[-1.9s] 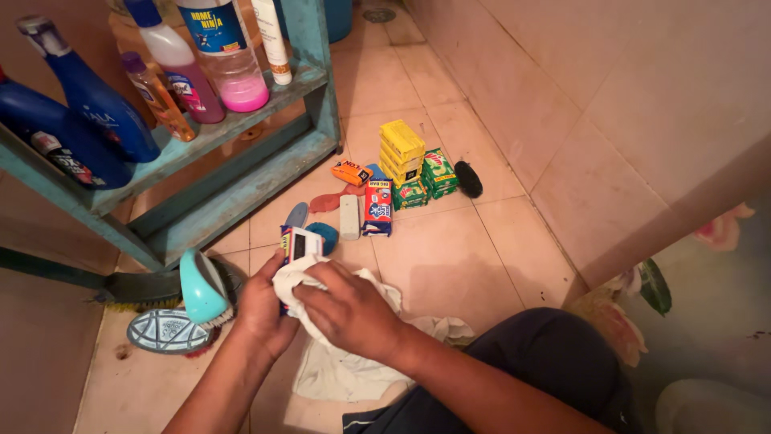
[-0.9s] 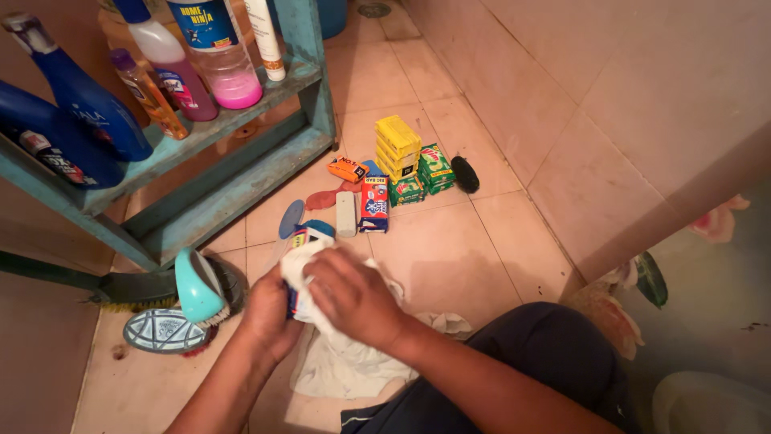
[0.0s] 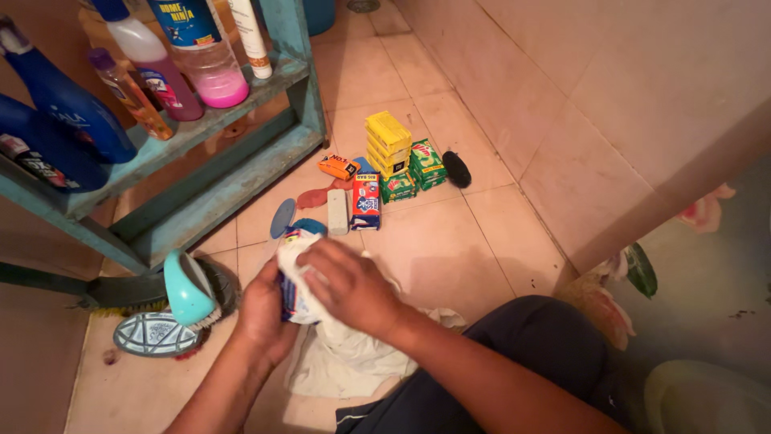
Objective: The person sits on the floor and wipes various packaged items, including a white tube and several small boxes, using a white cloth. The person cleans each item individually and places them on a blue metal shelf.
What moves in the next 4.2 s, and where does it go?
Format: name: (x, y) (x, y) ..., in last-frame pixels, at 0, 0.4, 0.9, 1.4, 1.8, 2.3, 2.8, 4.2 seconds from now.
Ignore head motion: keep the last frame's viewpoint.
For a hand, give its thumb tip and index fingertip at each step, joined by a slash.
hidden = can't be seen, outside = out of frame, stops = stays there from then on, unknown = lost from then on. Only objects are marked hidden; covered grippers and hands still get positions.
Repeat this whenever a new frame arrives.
red and blue detergent bar packet: (293, 287) (312, 270) (293, 293) (304, 291) (297, 290) (289, 272) (316, 282) (295, 255)
white cloth: (347, 342) (358, 324) (349, 343) (355, 334) (349, 338) (352, 342) (359, 337) (353, 355)
left hand: (280, 255)/(309, 248) (302, 254)/(311, 237) (282, 259)/(303, 243) (294, 255)/(311, 252) (292, 261)/(308, 244) (280, 252)/(296, 244) (292, 248)/(321, 246) (272, 251)/(300, 248)
right hand: (306, 275)/(301, 263) (336, 237)/(343, 220) (309, 278)/(298, 266) (321, 261)/(314, 247) (315, 266)/(306, 254) (310, 277)/(301, 267) (333, 249)/(326, 238) (291, 309)/(281, 292)

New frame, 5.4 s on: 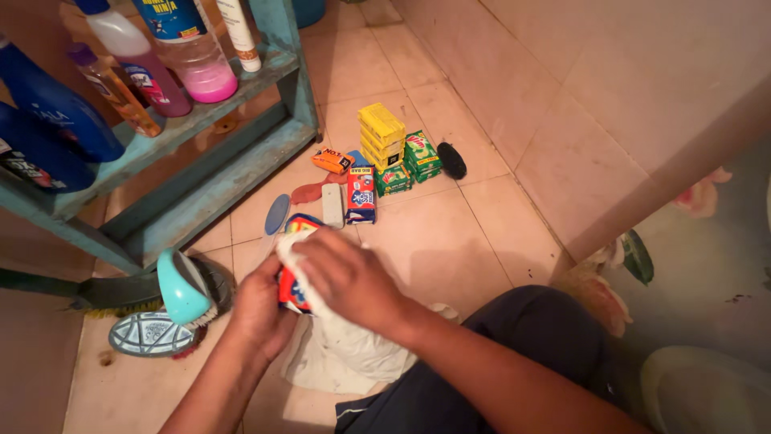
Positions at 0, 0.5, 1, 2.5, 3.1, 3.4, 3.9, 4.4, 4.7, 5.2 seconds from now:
red and blue detergent bar packet: (293, 271) (287, 255) (310, 280) (285, 251) (274, 248) (282, 250) (285, 276) (303, 271) (306, 266) (290, 248)
white cloth: (345, 338) (345, 344) (351, 333) (340, 343) (336, 347) (342, 346) (344, 332) (354, 319) (354, 320) (343, 344)
left hand: (285, 249)/(311, 241) (262, 242)/(295, 232) (278, 241)/(305, 238) (260, 244)/(294, 241) (251, 237)/(278, 237) (264, 242)/(284, 245) (276, 246)/(300, 251) (287, 241)/(315, 245) (305, 243)/(315, 240) (265, 239)/(300, 239)
right hand: (305, 264)/(297, 251) (287, 284)/(277, 271) (318, 245)/(312, 229) (288, 289)/(275, 271) (278, 296)/(268, 280) (287, 286)/(277, 269) (304, 258)/(303, 240) (327, 229)/(329, 212) (332, 225)/(334, 213) (288, 291)/(278, 273)

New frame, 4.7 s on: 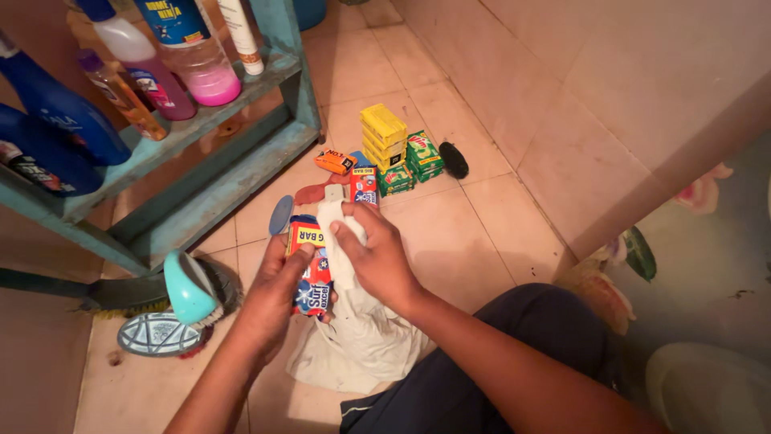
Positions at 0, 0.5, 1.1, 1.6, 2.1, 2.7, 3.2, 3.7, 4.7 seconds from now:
red and blue detergent bar packet: (310, 268) (294, 249) (306, 286) (304, 268) (275, 247) (192, 221) outside outside outside
white cloth: (359, 321) (348, 345) (352, 333) (356, 329) (358, 321) (274, 269) stops
left hand: (309, 244)/(318, 242) (269, 242)/(304, 241) (297, 249)/(319, 233) (279, 243)/(300, 228) (241, 228)/(269, 216) (156, 203)/(206, 187) outside outside outside
right hand: (335, 226)/(337, 214) (292, 293)/(282, 275) (311, 256)/(314, 238) (323, 252)/(325, 237) (330, 253)/(337, 245) (209, 293)/(173, 217) outside outside outside

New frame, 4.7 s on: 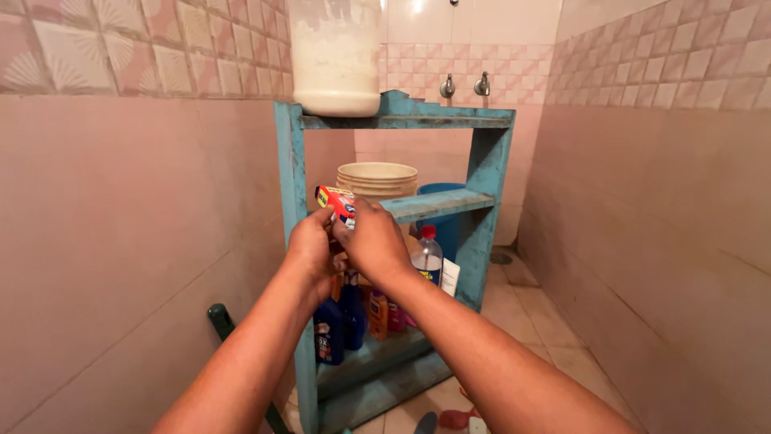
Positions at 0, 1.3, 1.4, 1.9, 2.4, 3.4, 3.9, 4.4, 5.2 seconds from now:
red and blue detergent bar packet: (339, 207) (319, 215) (319, 215) (315, 217) (321, 220) stops
left hand: (329, 206)/(346, 214) (303, 235)/(292, 233) (302, 237)/(292, 235) (303, 236)/(278, 198) (319, 242)/(291, 190) (331, 246)/(311, 200) (365, 267)/(347, 220) (424, 301)/(408, 257) (502, 370)/(488, 325)
right hand: (340, 225)/(355, 205) (320, 220)/(321, 201) (319, 221)/(323, 203) (320, 244)/(316, 206) (330, 252)/(320, 208) (338, 256)/(328, 209) (373, 274)/(368, 227) (439, 313)/(430, 260) (511, 392)/(511, 325)

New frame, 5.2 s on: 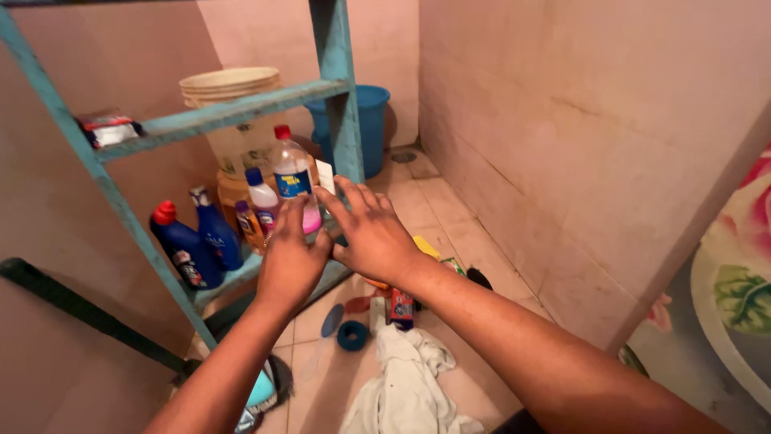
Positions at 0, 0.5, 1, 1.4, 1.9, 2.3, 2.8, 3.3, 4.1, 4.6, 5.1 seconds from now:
white cloth: (405, 386) (405, 386) (405, 386) (405, 386) (405, 386) (405, 386) (405, 386) (408, 412) (409, 416) (410, 401) (423, 386)
left hand: (324, 232)/(304, 194) (359, 262)/(341, 228) (387, 297)/(370, 270) (394, 320)/(380, 295) (395, 333)/(380, 311) (392, 340)/(378, 316) (388, 354)/(374, 334) (394, 368)/(383, 372) (387, 363)/(399, 368) (374, 349)/(375, 350) (398, 307)/(383, 297)
right hand: (335, 251)/(318, 187) (358, 273)/(355, 220) (391, 307)/(384, 258) (398, 329)/(392, 285) (401, 342)/(396, 299) (396, 346)/(397, 305) (391, 362)/(394, 321) (400, 373)/(385, 340) (384, 355)/(386, 359) (400, 327)/(401, 334) (425, 337)/(418, 314)

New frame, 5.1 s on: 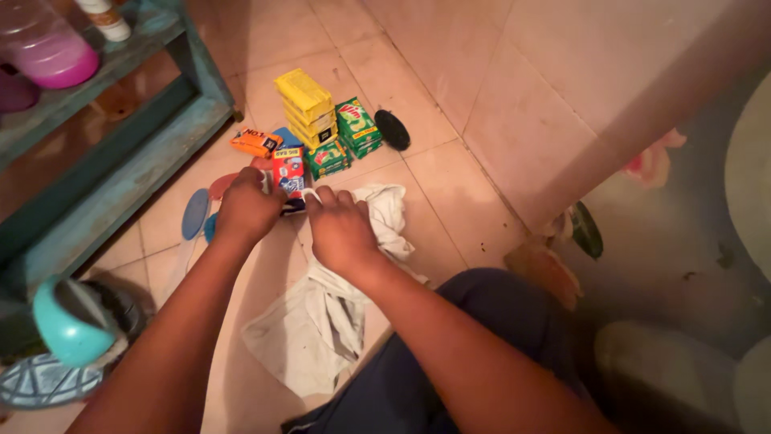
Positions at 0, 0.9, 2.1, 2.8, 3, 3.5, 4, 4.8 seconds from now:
red and blue detergent bar packet: (288, 175) (280, 161) (134, 310) (119, 319) (117, 340) (112, 340) (103, 357) hidden
white cloth: (328, 295) (330, 277) (276, 338) (266, 356) (271, 349) (268, 349) (272, 340) (271, 335)
left hand: (283, 189)/(260, 178) (267, 185)/(269, 211) (198, 268)/(222, 255) (183, 260)/(215, 253) (201, 264)/(233, 254) (196, 263)/(229, 258) (206, 257)/(239, 253) (237, 281)/(187, 223)
right hand: (325, 229)/(311, 199) (335, 203)/(342, 172) (237, 307)/(195, 291) (212, 331)/(169, 314) (245, 287)/(205, 260) (238, 298)/(199, 269) (256, 264)/(224, 228) (264, 251)/(239, 213)

